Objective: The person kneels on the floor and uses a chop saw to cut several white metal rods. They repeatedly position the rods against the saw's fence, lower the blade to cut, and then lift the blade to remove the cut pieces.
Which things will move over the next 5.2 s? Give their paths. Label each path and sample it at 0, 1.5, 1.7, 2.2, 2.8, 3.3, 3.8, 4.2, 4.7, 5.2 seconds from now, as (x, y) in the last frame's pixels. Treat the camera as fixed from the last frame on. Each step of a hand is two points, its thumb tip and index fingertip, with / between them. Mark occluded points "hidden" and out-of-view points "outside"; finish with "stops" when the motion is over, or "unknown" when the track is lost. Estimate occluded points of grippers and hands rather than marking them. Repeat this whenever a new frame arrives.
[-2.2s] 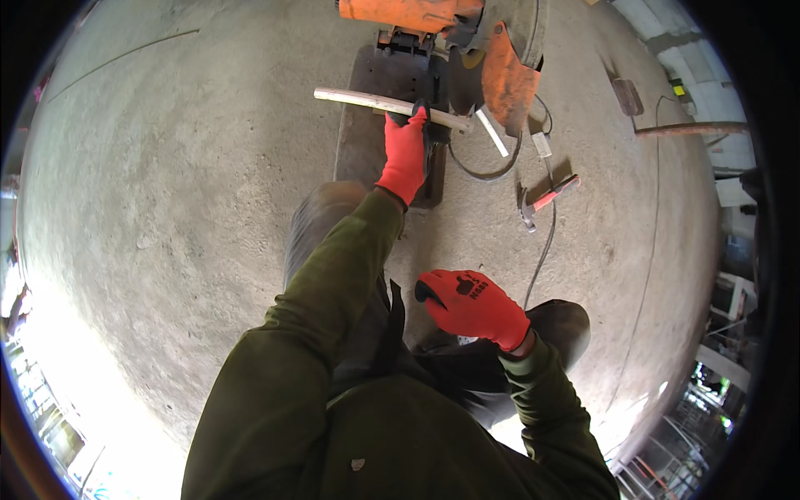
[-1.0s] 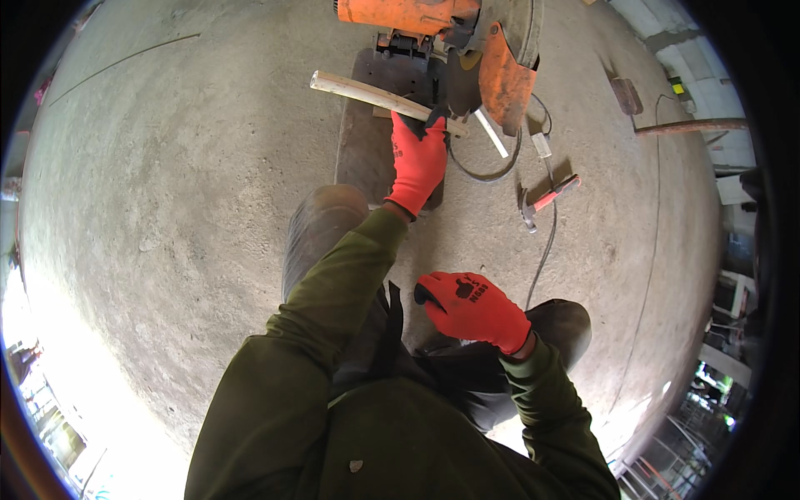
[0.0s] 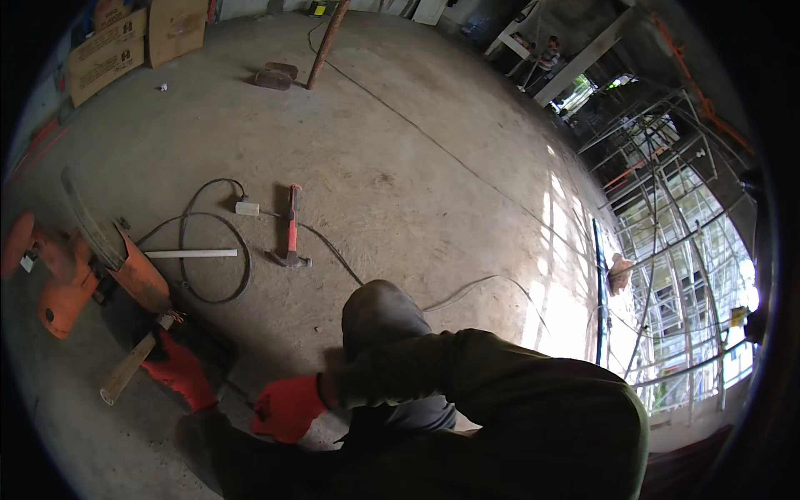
white rod with a metal tip: (140, 355) (195, 333) (193, 322) (199, 324) (193, 326) (191, 338) (178, 350) (137, 363) (137, 354) (137, 354)
left hand: (158, 326)/(142, 331) (201, 345)/(190, 317) (168, 350)/(139, 345) (202, 330)/(188, 325) (196, 325)/(171, 320) (192, 326)/(168, 319) (182, 341)/(161, 329) (152, 352)/(135, 329) (157, 341)/(144, 317) (158, 339)/(145, 316)
right hand: (278, 438)/(273, 429) (237, 341)/(229, 315) (234, 339)/(236, 324) (235, 350)/(235, 334) (217, 363)/(204, 344) (216, 372)/(203, 359) (210, 388)/(197, 378) (255, 419)/(239, 416) (268, 412)/(252, 411) (267, 415)/(254, 413)

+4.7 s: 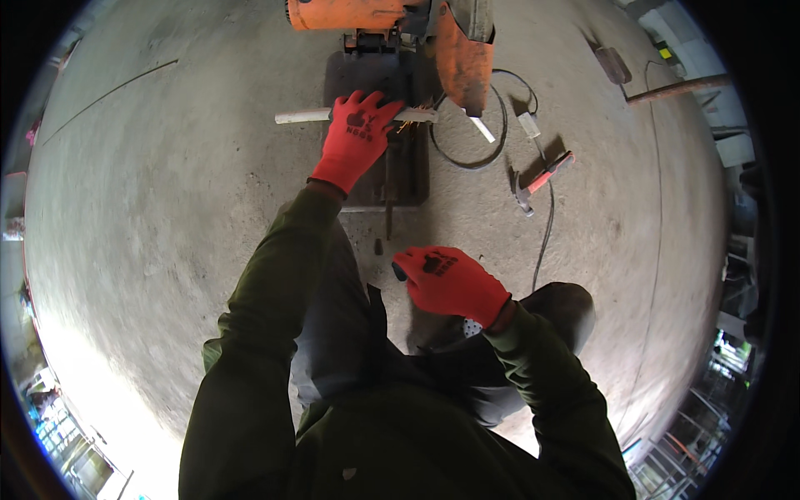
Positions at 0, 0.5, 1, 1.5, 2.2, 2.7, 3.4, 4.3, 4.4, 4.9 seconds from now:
white rod with a metal tip: (356, 115) (355, 115) (355, 120) (354, 120) (357, 132) (372, 136) (409, 150) (465, 140) stops
left hand: (387, 127)/(401, 101) (389, 127)/(402, 101) (391, 131)/(407, 104) (394, 133)/(409, 107) (377, 139)/(378, 111) (375, 133)/(377, 112) (391, 134)/(400, 128) (420, 118)/(426, 116) stops
right hand: (412, 279)/(401, 262) (408, 280)/(399, 266) (407, 281)/(396, 266) (406, 280)/(396, 265) (408, 282)/(397, 262) (405, 285)/(394, 264) (439, 189)/(445, 170) (504, 169)/(509, 158) (504, 168)/(509, 156) (510, 172)/(515, 152)

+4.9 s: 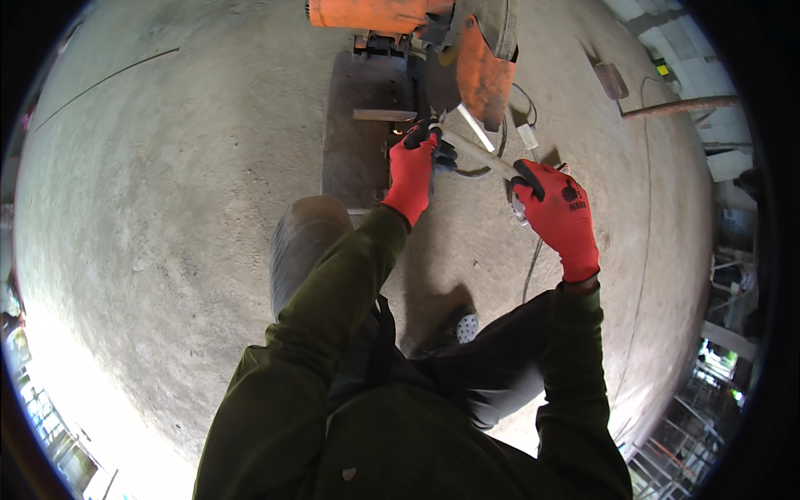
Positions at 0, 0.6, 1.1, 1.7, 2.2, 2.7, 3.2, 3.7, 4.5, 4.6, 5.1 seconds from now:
left hand: (432, 131)/(437, 124) (441, 129)/(445, 124) (444, 131)/(446, 123) (448, 128)/(449, 121) (447, 125)/(446, 117) (449, 127)/(446, 120) (449, 124)/(447, 120) (451, 131)/(447, 125) stops
right hand: (519, 186)/(524, 166) (527, 183)/(532, 160) (534, 184)/(533, 161) (534, 176)/(530, 158) (531, 173)/(525, 158) (531, 167)/(527, 158) (530, 161)/(528, 159) (530, 167)/(528, 162) (513, 176)/(506, 177) (512, 177)/(506, 178) (508, 172)/(502, 170)

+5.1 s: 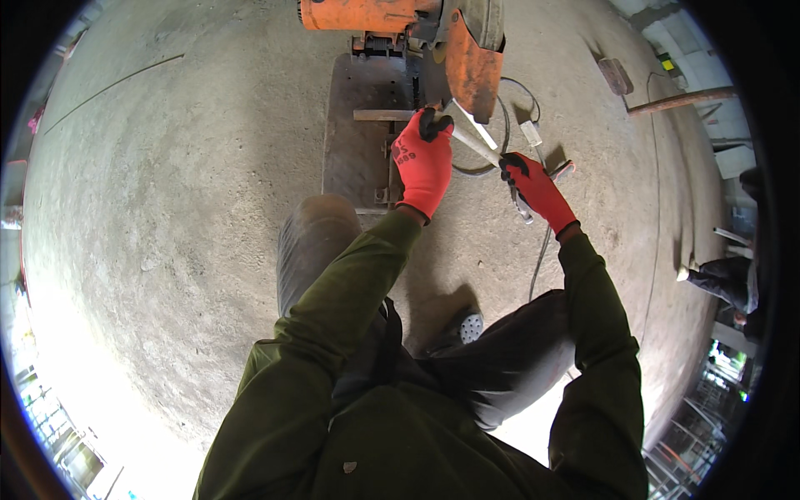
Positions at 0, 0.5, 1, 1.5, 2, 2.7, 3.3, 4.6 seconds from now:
left hand: (447, 124)/(435, 111) (451, 129)/(434, 115) (451, 141)/(446, 133) (441, 125)/(435, 117) (447, 126)/(434, 116) (448, 125)/(435, 118) (449, 122)/(437, 114) (446, 141)/(435, 132)
right hand: (506, 167)/(501, 166) (503, 173)/(495, 171) (518, 173)/(518, 165) (505, 168)/(503, 161) (504, 157)/(502, 151) (499, 155)/(491, 154) (499, 150)/(493, 153) (501, 162)/(495, 161)

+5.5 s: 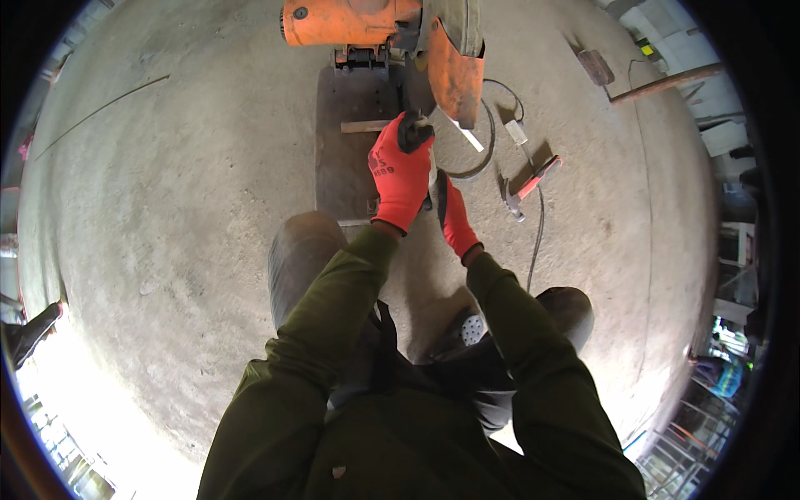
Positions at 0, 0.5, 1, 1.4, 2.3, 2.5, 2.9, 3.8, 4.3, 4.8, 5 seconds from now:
white rod with a metal tip: (431, 165) (418, 165) (428, 151) (428, 147) (428, 157) (424, 158) (431, 158) (452, 150) (452, 158) (440, 151) (433, 150)
left hand: (424, 136)/(408, 116) (436, 144)/(418, 120) (436, 149)/(421, 125) (435, 149)/(420, 123) (440, 157)/(420, 132) (433, 155)/(411, 130) (416, 141)/(404, 121) (433, 134)/(421, 121) (438, 139)/(419, 118) (444, 148)/(424, 119) (440, 147)/(418, 119)
right hand: (439, 175)/(421, 180) (421, 186)/(416, 177) (407, 195)/(404, 184) (413, 197)/(403, 190) (412, 203)/(400, 193) (421, 191)/(415, 181) (450, 174)/(449, 177) (477, 161)/(476, 167) (466, 167)/(454, 168) (449, 172)/(433, 176) (433, 178)/(427, 178)

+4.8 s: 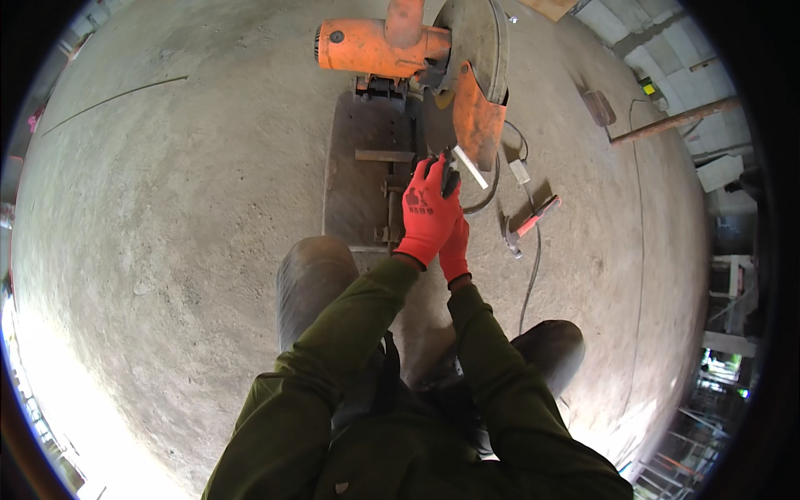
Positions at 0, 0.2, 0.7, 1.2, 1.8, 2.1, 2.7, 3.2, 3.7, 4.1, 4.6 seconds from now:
white rod with a metal tip: (449, 186) (442, 184) (437, 202) (448, 189) (464, 189) (470, 185) (475, 184) (475, 187) (474, 187) (474, 187) (471, 193)
left hand: (455, 184)/(439, 155) (451, 183)/(433, 154) (446, 190)/(430, 169) (413, 163)/(414, 158) (428, 163)/(430, 164) (432, 163)/(433, 164) (438, 164)/(436, 160) (442, 165)/(438, 158) (448, 167)/(439, 158) (452, 168)/(440, 157) (456, 172)/(443, 159)
right hand: (454, 206)/(437, 208) (438, 211)/(432, 211) (446, 220)/(442, 218) (473, 214)/(488, 211) (492, 217)/(509, 212) (499, 209)/(514, 204) (502, 204)/(513, 201) (502, 207)/(509, 205) (499, 209)/(503, 207) (495, 210)/(496, 206) (481, 218)/(482, 213)

